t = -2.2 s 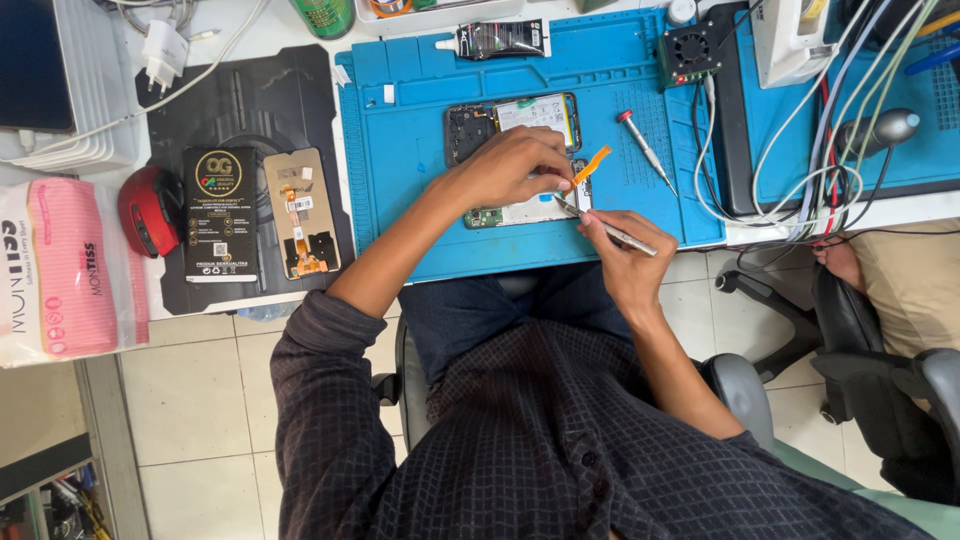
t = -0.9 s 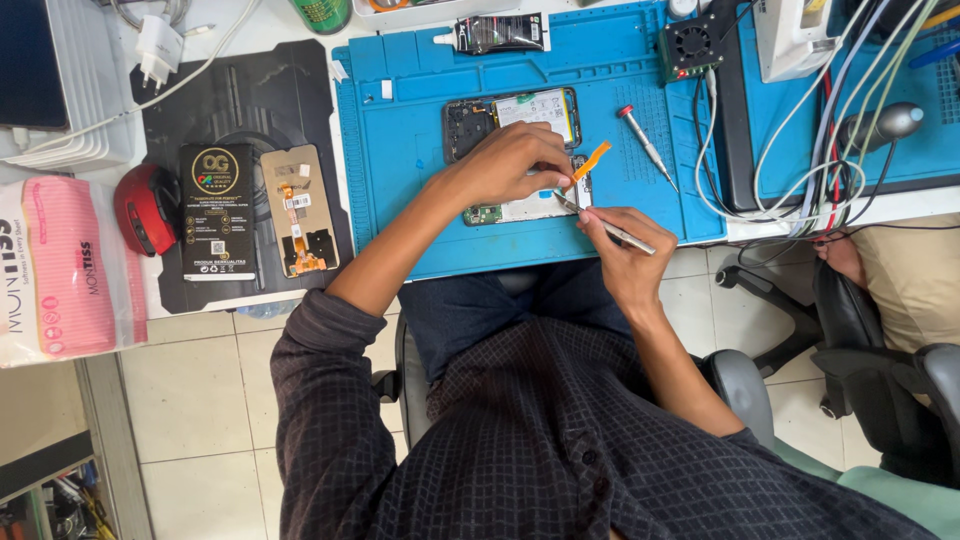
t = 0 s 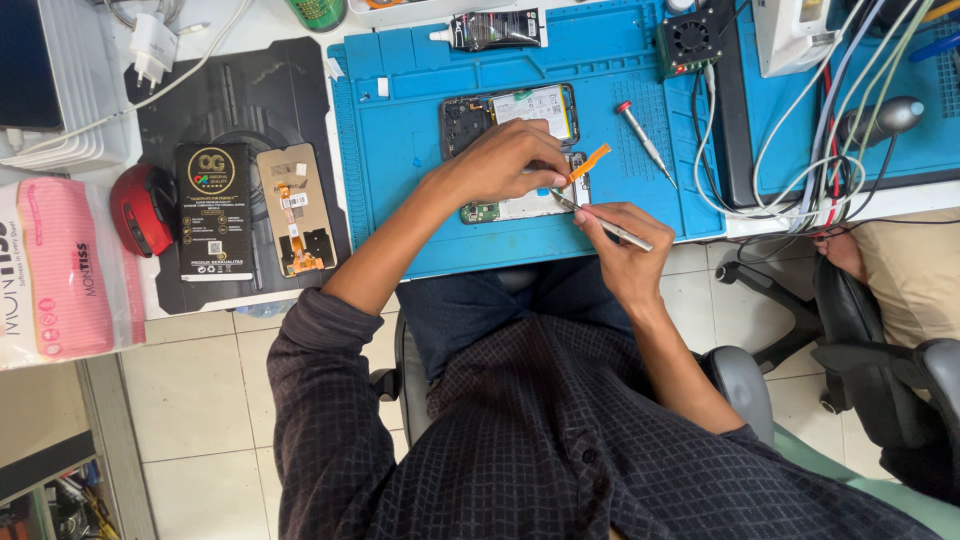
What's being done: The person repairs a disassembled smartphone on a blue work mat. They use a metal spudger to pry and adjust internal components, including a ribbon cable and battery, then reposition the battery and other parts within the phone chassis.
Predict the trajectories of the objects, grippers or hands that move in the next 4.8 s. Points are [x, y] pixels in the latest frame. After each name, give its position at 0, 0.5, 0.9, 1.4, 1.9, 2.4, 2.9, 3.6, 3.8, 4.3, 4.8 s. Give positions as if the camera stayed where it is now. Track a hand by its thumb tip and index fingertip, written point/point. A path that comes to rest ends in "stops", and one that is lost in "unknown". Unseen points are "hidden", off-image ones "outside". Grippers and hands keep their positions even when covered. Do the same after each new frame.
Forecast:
metal spudger: [603, 222] [601, 224] [602, 226] [604, 229] [608, 242] [607, 241] [606, 243] [649, 235] [738, 155] [651, 115] [651, 117]
orange ribbon cable: [590, 162] [579, 185] [548, 187] [561, 191] [559, 200] [576, 207] [579, 205] [564, 216] [564, 216] [564, 216] [571, 209]
left hand: [560, 188]/[563, 179] [551, 189]/[559, 184] [542, 187]/[564, 175] [546, 194]/[574, 173] [529, 193]/[569, 172] [548, 199]/[578, 170] [545, 192]/[581, 172] [542, 193]/[580, 171] [536, 196]/[578, 176] [533, 191]/[577, 174] [538, 195]/[569, 171]
right hand: [581, 215]/[584, 202] [579, 218]/[582, 205] [579, 218]/[582, 206] [580, 220]/[584, 208] [582, 232]/[586, 225] [581, 234]/[586, 224] [580, 235]/[586, 228] [631, 230]/[625, 233] [746, 128]/[706, 177] [640, 123]/[679, 120] [547, 228]/[578, 189]

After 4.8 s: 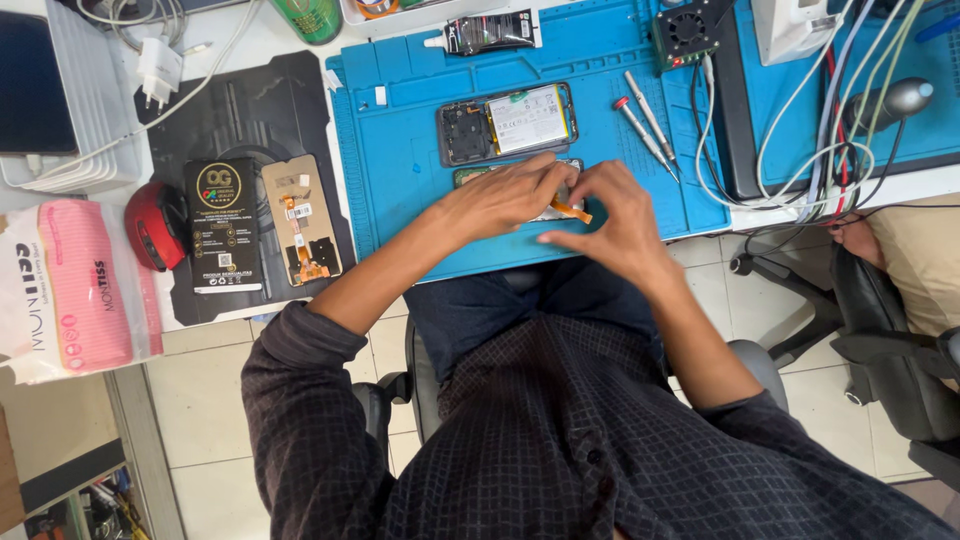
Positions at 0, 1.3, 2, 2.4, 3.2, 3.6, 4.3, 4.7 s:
orange ribbon cable: [571, 212] [592, 198] [593, 198] [595, 198] [593, 196] [594, 196] [594, 195] [590, 187]
left hand: [539, 198]/[569, 173] [520, 204]/[554, 180] [523, 202]/[559, 183] [521, 195]/[546, 196] [512, 204]/[545, 188] [509, 200]/[549, 184] [436, 139]/[436, 127] [421, 166]/[418, 164]
right hand: [549, 232]/[578, 191] [568, 198]/[570, 195] [568, 197]/[571, 195] [570, 196]/[572, 196] [569, 196]/[571, 195] [568, 196]/[572, 195] [566, 194]/[571, 195] [562, 190]/[569, 190]

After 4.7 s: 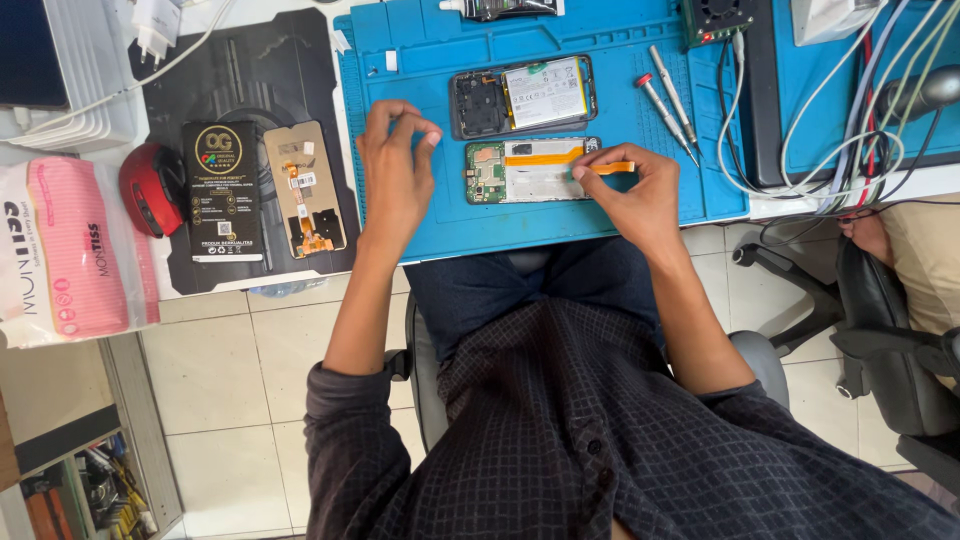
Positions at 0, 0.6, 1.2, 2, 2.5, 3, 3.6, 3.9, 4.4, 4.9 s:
orange ribbon cable: [607, 168] [604, 165] [573, 149] [536, 174] [524, 174] [525, 175] [525, 175] [524, 174] [526, 173] [541, 175]
left hand: [434, 136]/[432, 134] [404, 111]/[390, 74] [509, 212]/[483, 124] [519, 207]/[494, 140] [514, 205]/[508, 172] [514, 209]/[512, 179] stops
right hand: [579, 170]/[586, 170] [576, 167]/[585, 165] [564, 166]/[581, 162] [544, 183]/[543, 167] [541, 186]/[536, 178] [540, 188]/[538, 180] [540, 187]/[536, 179] [540, 186]/[536, 178] [543, 187]/[537, 176] [569, 171]/[568, 158]

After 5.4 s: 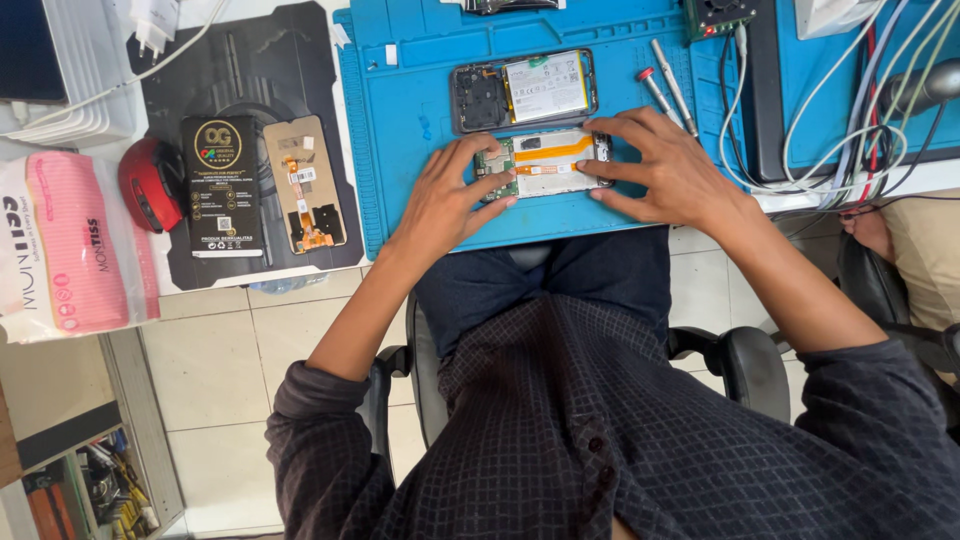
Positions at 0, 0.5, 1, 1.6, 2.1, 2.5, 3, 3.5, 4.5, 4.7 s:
orange ribbon cable: [545, 170] [542, 169] [537, 170] [531, 170] [528, 172] [521, 171] [517, 174] [516, 174] hidden hidden
right hand: [598, 197]/[584, 172] [594, 212]/[578, 176] [589, 223]/[573, 176] [576, 222]/[548, 177] [571, 224]/[546, 175] [561, 228]/[535, 178] [555, 228]/[525, 178] [553, 230]/[520, 179] [543, 225]/[523, 170] [544, 223]/[520, 169]

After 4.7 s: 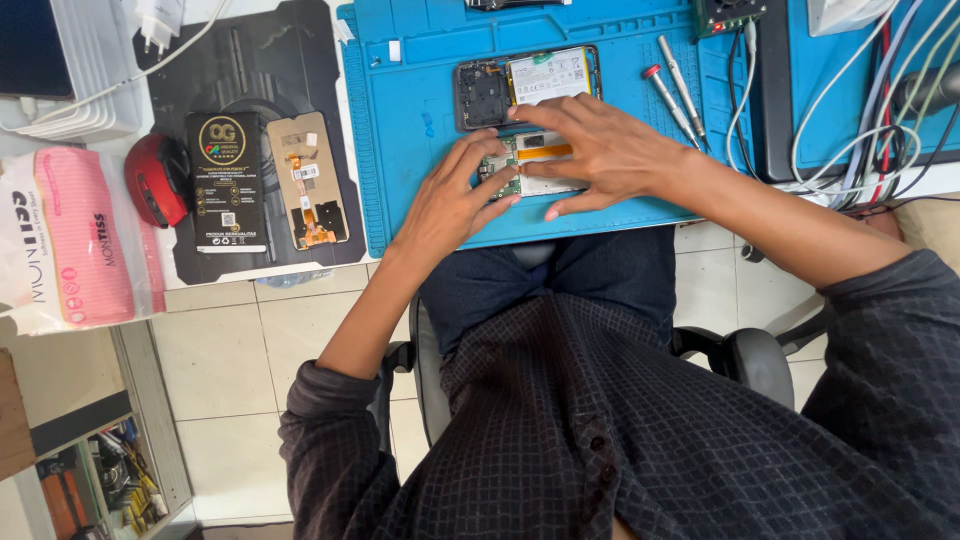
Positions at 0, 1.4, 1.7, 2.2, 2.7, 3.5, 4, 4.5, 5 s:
left hand: [516, 202]/[513, 175] [518, 190]/[513, 170] [520, 195]/[510, 176] [525, 184]/[509, 167] [538, 188]/[526, 146] [546, 199]/[530, 148] [544, 200]/[529, 161] [539, 205]/[547, 185] [536, 206]/[541, 187]
right hand: [549, 222]/[526, 168] [584, 171]/[581, 140] [589, 197]/[583, 149] [569, 202]/[566, 148] [570, 195]/[567, 145] [575, 197]/[577, 143] [580, 206]/[573, 187] [582, 201]/[574, 178] [588, 204]/[575, 183]

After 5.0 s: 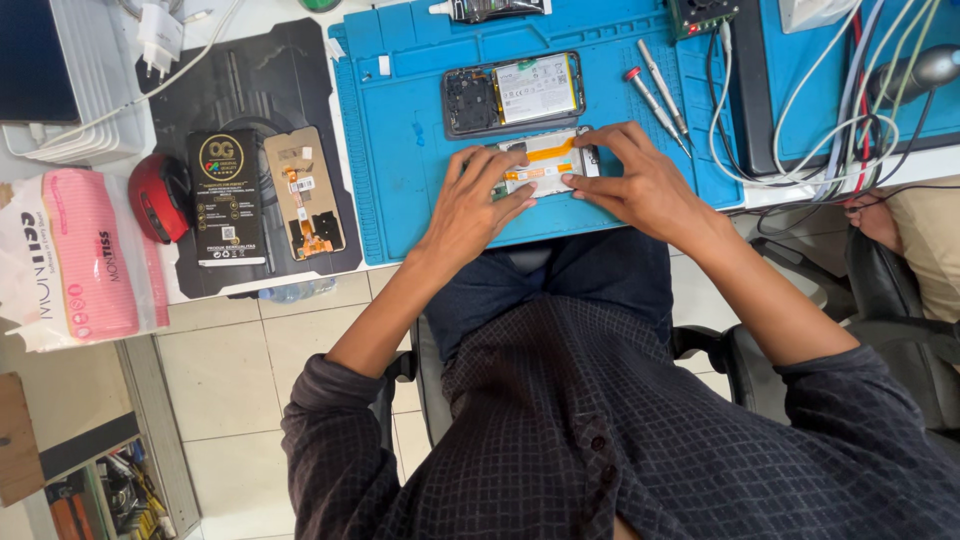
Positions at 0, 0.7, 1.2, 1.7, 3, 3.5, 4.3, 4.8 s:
left hand: [529, 206]/[533, 187] [528, 205]/[518, 194] [530, 207]/[522, 184] [531, 205]/[534, 139] [530, 208]/[518, 146] stops
right hand: [580, 202]/[565, 182] [583, 197]/[582, 178] [582, 196]/[563, 174] [583, 196]/[586, 164] [579, 190]/[587, 165] [581, 190]/[591, 170] [558, 189]/[565, 142] [574, 159]/[579, 134]

